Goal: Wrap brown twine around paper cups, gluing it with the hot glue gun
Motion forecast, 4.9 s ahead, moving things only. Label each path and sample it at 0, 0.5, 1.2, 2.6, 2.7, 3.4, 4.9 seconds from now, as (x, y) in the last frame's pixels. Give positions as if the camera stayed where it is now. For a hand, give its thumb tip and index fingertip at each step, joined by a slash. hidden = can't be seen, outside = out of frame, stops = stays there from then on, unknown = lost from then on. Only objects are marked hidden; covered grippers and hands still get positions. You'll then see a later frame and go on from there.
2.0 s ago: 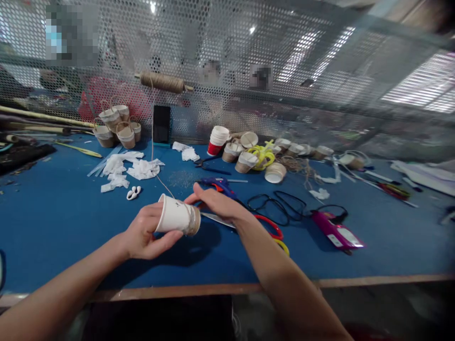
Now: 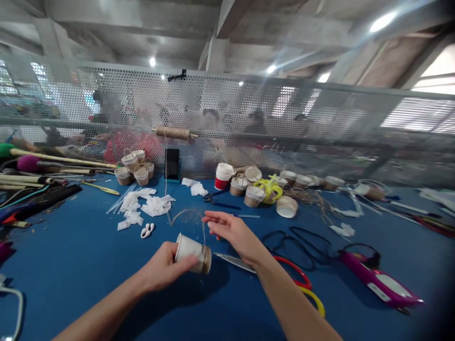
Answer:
white printed paper cup with twine-wrapped base: (193, 255) (174, 246) (174, 246) (174, 246) (174, 246) (174, 246) (196, 261)
brown twine strand: (200, 215) (178, 219) (178, 219) (178, 219) (178, 219) (178, 219) (187, 226)
left hand: (199, 254)/(196, 268) (179, 192)/(170, 198) (179, 162)/(162, 151) (173, 168)/(173, 152) (173, 165)/(174, 149) (167, 204)/(158, 213) (195, 278)/(198, 286)
right hand: (208, 223)/(204, 215) (216, 221)/(212, 218) (218, 236)/(213, 232) (218, 237)/(213, 233) (218, 237)/(213, 233) (210, 238)/(206, 237) (199, 234)/(187, 242)

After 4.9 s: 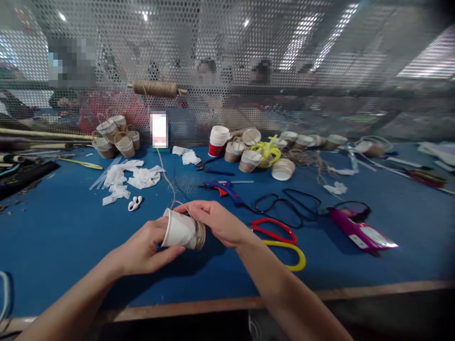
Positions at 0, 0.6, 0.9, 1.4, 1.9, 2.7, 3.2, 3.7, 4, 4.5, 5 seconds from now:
white printed paper cup with twine-wrapped base: (183, 231) (178, 228) (179, 229) (178, 230) (179, 229) (170, 210) (167, 213) (171, 216) (177, 220) (177, 227) (175, 229)
brown twine strand: (175, 197) (194, 189) (193, 190) (190, 197) (188, 197) (167, 189) (167, 189) (167, 189) (174, 195) (165, 205) (166, 202)
left hand: (182, 247)/(186, 254) (179, 230)/(181, 231) (179, 235)/(178, 238) (176, 240)/(168, 250) (177, 242)/(179, 249) (174, 215)/(177, 211) (166, 208)/(172, 207) (174, 219)/(178, 215) (180, 229)/(181, 232) (180, 221)/(173, 241) (179, 220)/(172, 238)
right hand: (186, 206)/(175, 214) (194, 199)/(195, 202) (193, 201)/(195, 206) (189, 207)/(192, 213) (189, 209)/(191, 215) (182, 213)/(190, 216) (183, 218)/(193, 221) (199, 202)/(199, 200) (197, 198)/(186, 203) (189, 215)/(169, 214) (187, 210)/(171, 213)

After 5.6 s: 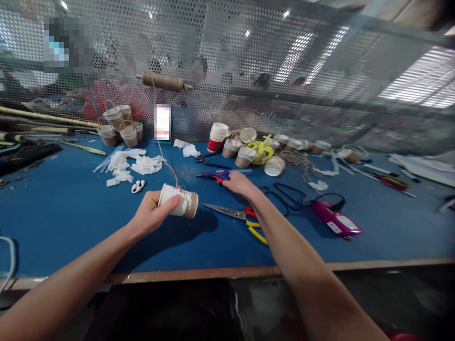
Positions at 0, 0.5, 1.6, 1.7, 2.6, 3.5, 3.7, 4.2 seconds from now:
white printed paper cup with twine-wrapped base: (178, 202) (178, 193) (175, 190) stops
blue hot glue gun: (221, 177) (221, 177) (224, 189) (225, 190) (225, 193) (225, 197) stops
right hand: (218, 177)/(219, 176) (213, 184)/(212, 187) (216, 197)/(215, 199) (216, 198)/(215, 200) (217, 201)/(215, 203) (219, 201)/(219, 206) stops

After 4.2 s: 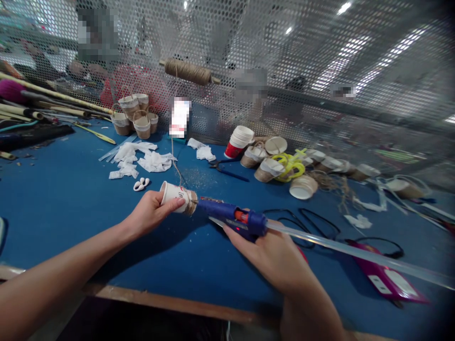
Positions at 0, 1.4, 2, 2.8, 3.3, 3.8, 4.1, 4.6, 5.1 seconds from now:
blue hot glue gun: (235, 217) (240, 217) (243, 215) (253, 214) (253, 213) (253, 215) (252, 213) (249, 217) (245, 219)
left hand: (182, 201)/(184, 210) (179, 198)/(181, 206) (180, 201)/(179, 212) (183, 215)/(188, 216) (185, 215)/(186, 215) (184, 215)/(187, 213) (184, 216)/(186, 217) (182, 207)/(186, 210) (180, 202)/(183, 208)
right hand: (232, 222)/(228, 229) (230, 225)/(226, 230) (233, 227)/(223, 228) (236, 222)/(232, 231) (235, 222)/(230, 220) (237, 223)/(232, 223) (236, 220)/(233, 220) (238, 229)/(231, 228) (235, 234)/(225, 229)

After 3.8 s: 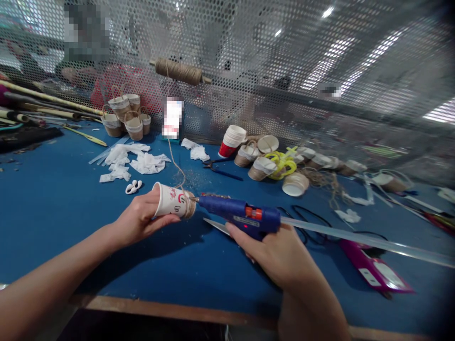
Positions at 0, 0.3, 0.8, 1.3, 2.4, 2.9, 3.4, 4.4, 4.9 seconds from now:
blue hot glue gun: (245, 214) (244, 212) (241, 216) (237, 219) (244, 212) (240, 216) (236, 220) (242, 179) (234, 188)
left hand: (176, 217)/(179, 215) (176, 218)/(178, 219) (174, 209)/(178, 212) (172, 204)/(175, 209) (178, 222)/(180, 222) (174, 207)/(179, 208) (172, 203)/(176, 206) (174, 213)/(175, 215) (171, 218)/(172, 224)
right hand: (229, 222)/(225, 223) (228, 220)/(225, 220) (231, 229)/(224, 228) (228, 234)/(218, 229) (229, 220)/(226, 218) (231, 232)/(224, 227) (225, 229)/(228, 236) (234, 189)/(240, 188) (227, 188)/(230, 196)

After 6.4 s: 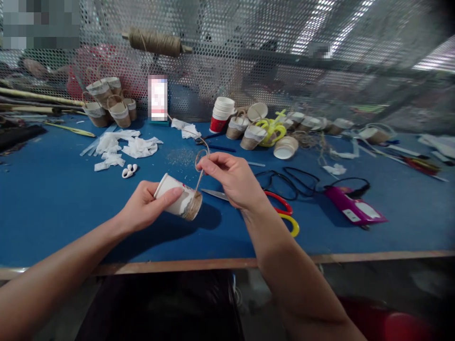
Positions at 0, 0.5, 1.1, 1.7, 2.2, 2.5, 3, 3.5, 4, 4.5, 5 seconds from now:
white printed paper cup with twine-wrapped base: (178, 197) (177, 197) (176, 198) (174, 197) (172, 189) (173, 183) (170, 183) (176, 188) (184, 206) (187, 225) (174, 189)
brown twine strand: (203, 167) (201, 165) (199, 166) (192, 167) (173, 151) (173, 151) (173, 151) (173, 151) (185, 173) (208, 166) (174, 157)
left hand: (182, 190)/(184, 203) (179, 193)/(174, 213) (175, 196)/(161, 220) (171, 196)/(150, 220) (168, 190)/(156, 213) (172, 192)/(175, 201) (173, 173)/(178, 182) (180, 190)/(181, 192) (191, 213)/(188, 217) (189, 234)/(195, 230) (181, 182)/(182, 184)
right hand: (200, 162)/(198, 167) (196, 164)/(196, 172) (192, 170)/(192, 178) (187, 177)/(188, 185) (200, 158)/(201, 168) (193, 168)/(194, 180) (188, 180)/(193, 186) (194, 166)/(198, 174) (184, 179)/(184, 180) (206, 155)/(204, 155) (205, 156)/(198, 167)

